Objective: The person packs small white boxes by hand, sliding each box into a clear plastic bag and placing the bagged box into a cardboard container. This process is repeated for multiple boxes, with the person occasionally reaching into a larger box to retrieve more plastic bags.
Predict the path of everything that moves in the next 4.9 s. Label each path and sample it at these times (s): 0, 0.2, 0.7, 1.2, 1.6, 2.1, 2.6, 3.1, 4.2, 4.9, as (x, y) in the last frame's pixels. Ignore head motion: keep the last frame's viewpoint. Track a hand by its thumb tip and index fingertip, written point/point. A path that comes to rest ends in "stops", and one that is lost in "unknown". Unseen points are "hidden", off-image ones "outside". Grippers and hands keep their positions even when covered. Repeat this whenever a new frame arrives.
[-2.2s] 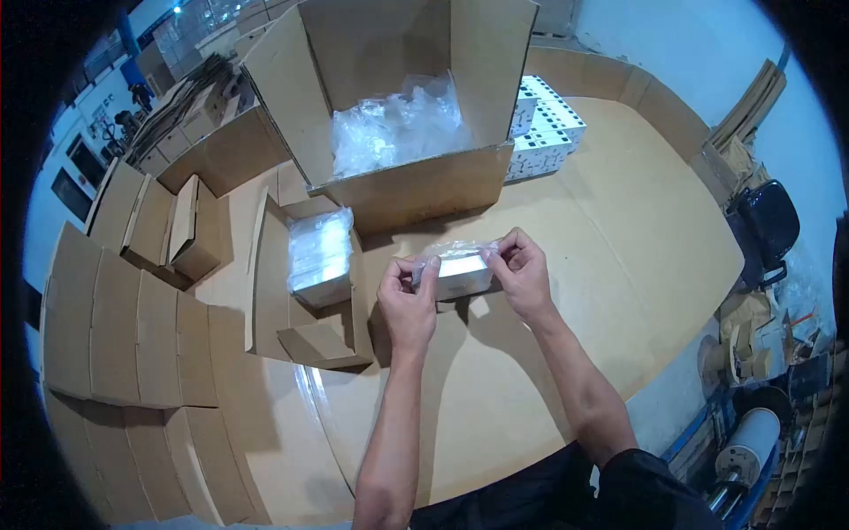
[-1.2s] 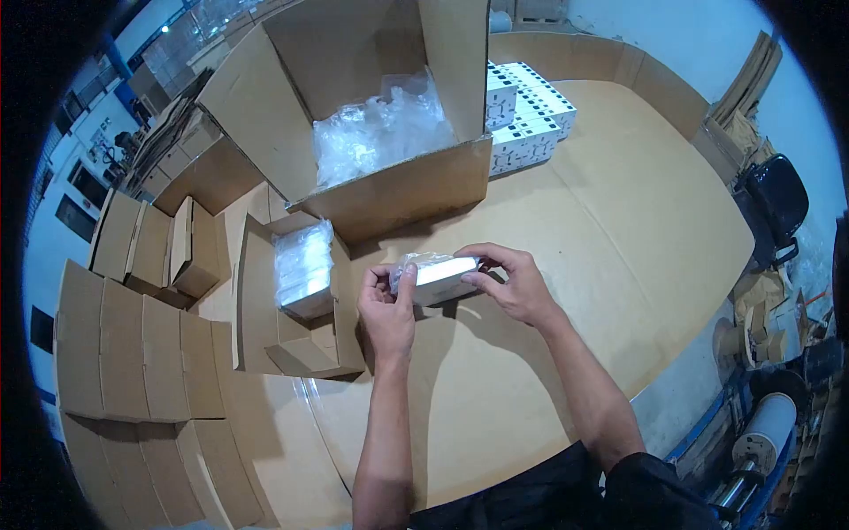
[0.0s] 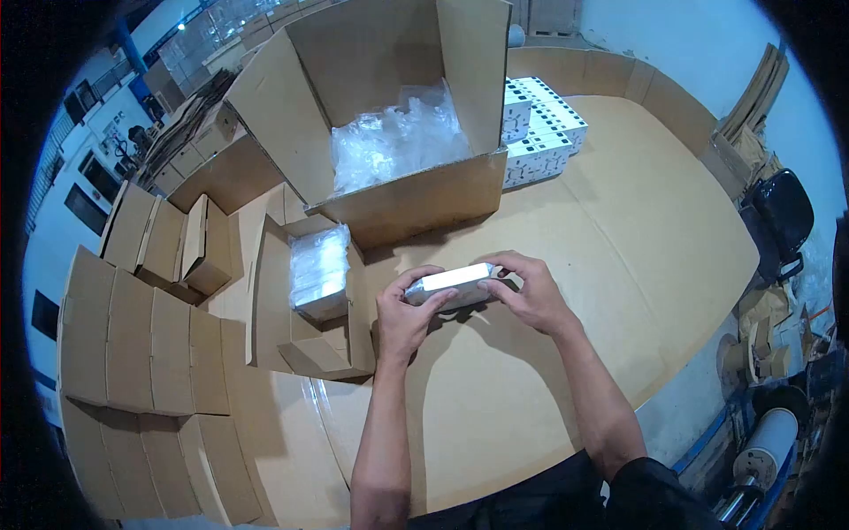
white box in clear plastic bag: (455, 285) (450, 285) (444, 287) (348, 266) (312, 295) (310, 307) (314, 313) stops
left hand: (456, 292)/(445, 273) (457, 290)/(446, 271) (447, 365)/(411, 328) (454, 404)/(443, 378) (452, 402)/(442, 375) (453, 403)/(442, 373) (453, 401)/(443, 375) (458, 374)/(439, 352) (441, 265)/(428, 247) (438, 262)/(423, 248)
right hand: (487, 284)/(482, 263) (487, 281)/(477, 256) (479, 283)/(470, 259) (396, 279)/(395, 250) (362, 291)/(351, 276) (342, 306)/(322, 296) (337, 311)/(337, 299) (356, 326)/(340, 286) (586, 158)/(589, 121) (595, 146)/(588, 131)

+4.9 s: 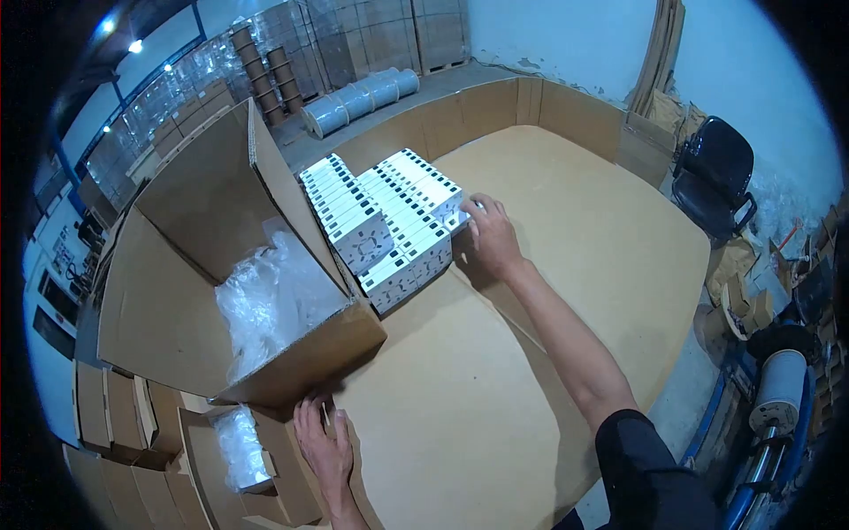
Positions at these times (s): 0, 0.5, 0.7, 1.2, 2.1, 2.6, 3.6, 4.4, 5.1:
small white box with logo: (456, 223) (474, 265) (474, 286) (361, 402) (335, 423) stops
clear plastic bag: hidden hidden hidden hidden hidden hidden (250, 298) (226, 327) (361, 471)
left hand: (341, 414)/(324, 402) (347, 425)/(329, 401) (349, 429)/(332, 407) (328, 428)/(324, 417) (335, 434)/(320, 418) (320, 443)/(300, 422) (247, 285)/(242, 287) (187, 325)/(196, 327) (312, 456)/(319, 458)
right hand: (479, 222)/(465, 207) (500, 252)/(490, 237) (498, 284)/(486, 268) (390, 392)/(373, 380) (371, 415)/(364, 389) (388, 405)/(370, 375) (396, 385)/(389, 378) (399, 388)/(393, 379) (371, 457)/(381, 452)

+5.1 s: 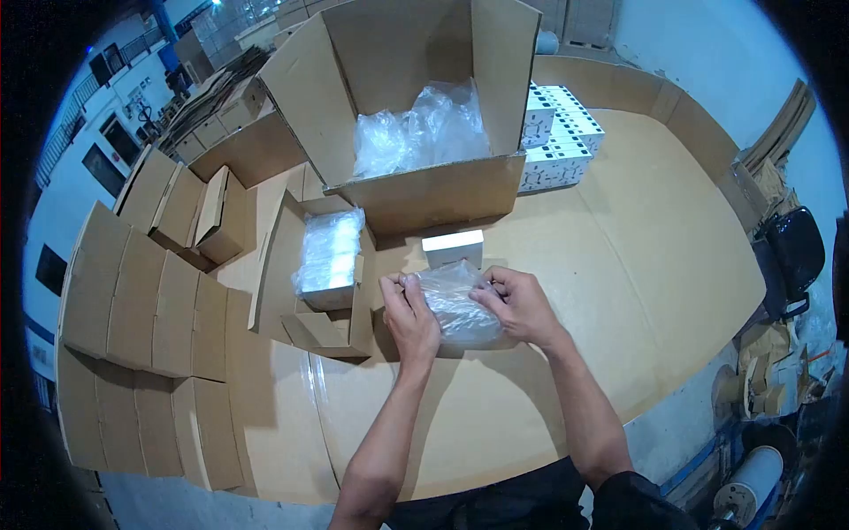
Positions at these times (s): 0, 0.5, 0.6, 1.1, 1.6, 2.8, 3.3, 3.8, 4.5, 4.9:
clear plastic bag: (455, 307) (467, 309) (466, 308) (471, 313) (461, 308) (477, 304) (464, 302) (464, 294) (453, 308) (457, 304)
left hand: (413, 275)/(413, 283) (445, 280)/(446, 284) (449, 281)/(450, 285) (453, 286)/(451, 291) (434, 279)/(438, 282) (459, 306)/(463, 303) (448, 288)/(452, 294) (446, 287)/(452, 297) (409, 280)/(422, 288) (427, 283)/(438, 296)
right hand: (476, 293)/(485, 294) (500, 279)/(501, 300) (497, 285)/(499, 302) (504, 262)/(500, 274) (482, 274)/(481, 284) (512, 255)/(499, 285) (490, 271)/(487, 275) (506, 252)/(497, 262) (485, 271)/(487, 284) (480, 270)/(484, 285)

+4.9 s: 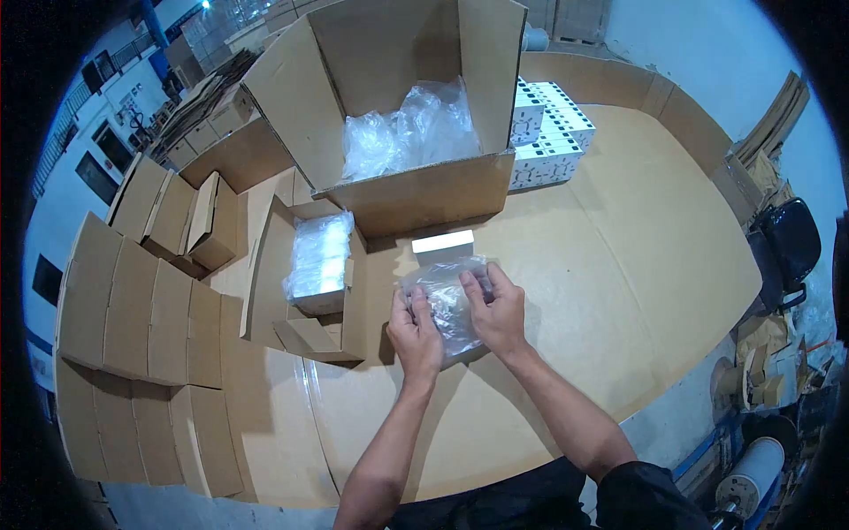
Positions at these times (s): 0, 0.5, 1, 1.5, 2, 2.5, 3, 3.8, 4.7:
clear plastic bag: (448, 306) (455, 308) (457, 311) (456, 314) (452, 315) (459, 322) (442, 311) (446, 306) (452, 298)
left hand: (417, 286)/(429, 298) (421, 287)/(430, 302) (429, 291)/(435, 301) (435, 291)/(434, 301) (450, 298)/(425, 282) (471, 310)/(441, 285) (472, 316)/(438, 287) (471, 317)/(446, 289) (467, 313)/(441, 282)
right hand: (471, 271)/(475, 286) (486, 271)/(487, 254) (480, 279)/(482, 266) (482, 279)/(485, 269) (481, 293)/(479, 283) (479, 297)/(477, 286) (449, 299)/(445, 284) (458, 287)/(440, 253) (472, 254)/(465, 230)

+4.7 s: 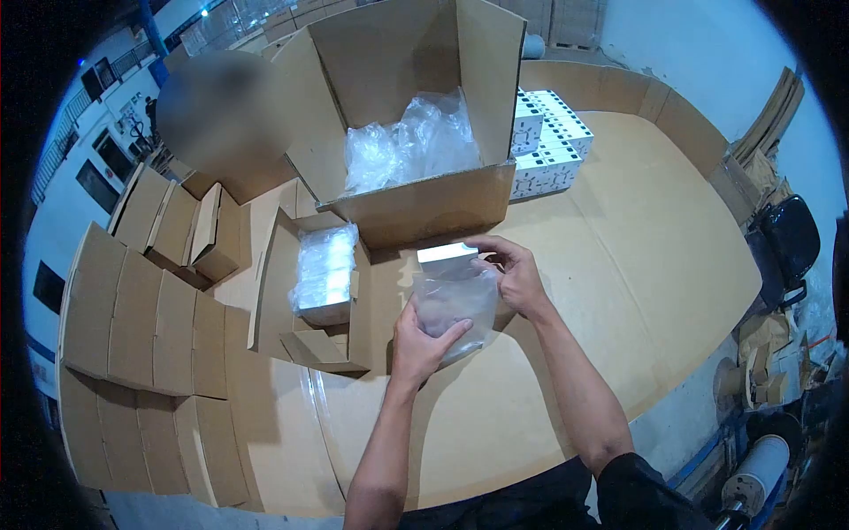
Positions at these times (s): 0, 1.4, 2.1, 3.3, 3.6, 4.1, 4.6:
small white box with logo: (448, 260) (472, 244) (480, 263) (444, 271) (447, 279) stops
left hand: (472, 323)/(446, 292) (470, 321)/(446, 292) (474, 324)/(450, 297) (424, 286)/(434, 285) (409, 285)/(421, 278) (408, 287)/(411, 282) (409, 280)/(413, 277)
right hand: (475, 264)/(468, 241) (511, 251)/(521, 237) (514, 255)/(523, 236) (464, 290)/(469, 241) (468, 280)/(470, 242) (472, 277)/(484, 253) (476, 270)/(487, 274)

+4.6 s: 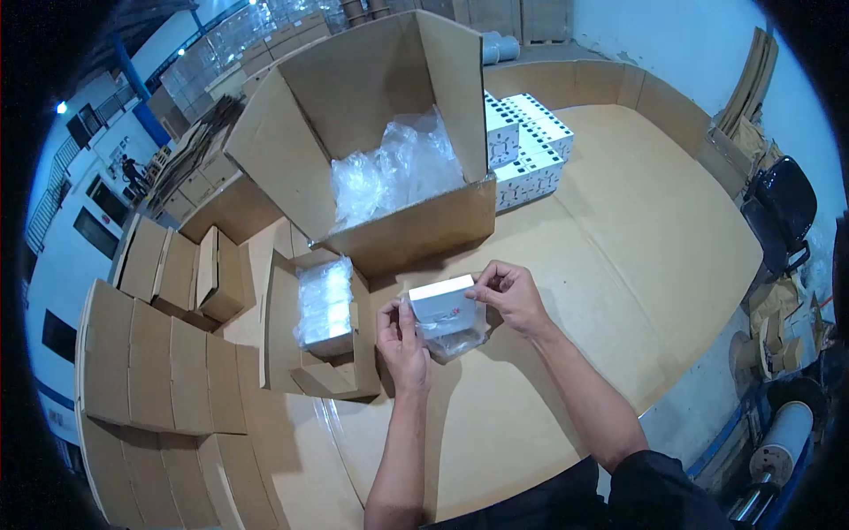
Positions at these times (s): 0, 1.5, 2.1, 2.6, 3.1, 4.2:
clear plastic bag: (448, 326) (450, 313) (443, 305) stops
left hand: (405, 306)/(409, 302) (410, 311)/(412, 307) (405, 308)/(404, 307) (440, 312)/(432, 296) (427, 308)/(431, 300) (430, 304)/(425, 302)
right hand: (468, 289)/(480, 291) (478, 285)/(477, 285) (483, 286)/(480, 254) (461, 309)/(457, 290) (465, 299)/(457, 292) (467, 299)/(474, 301)

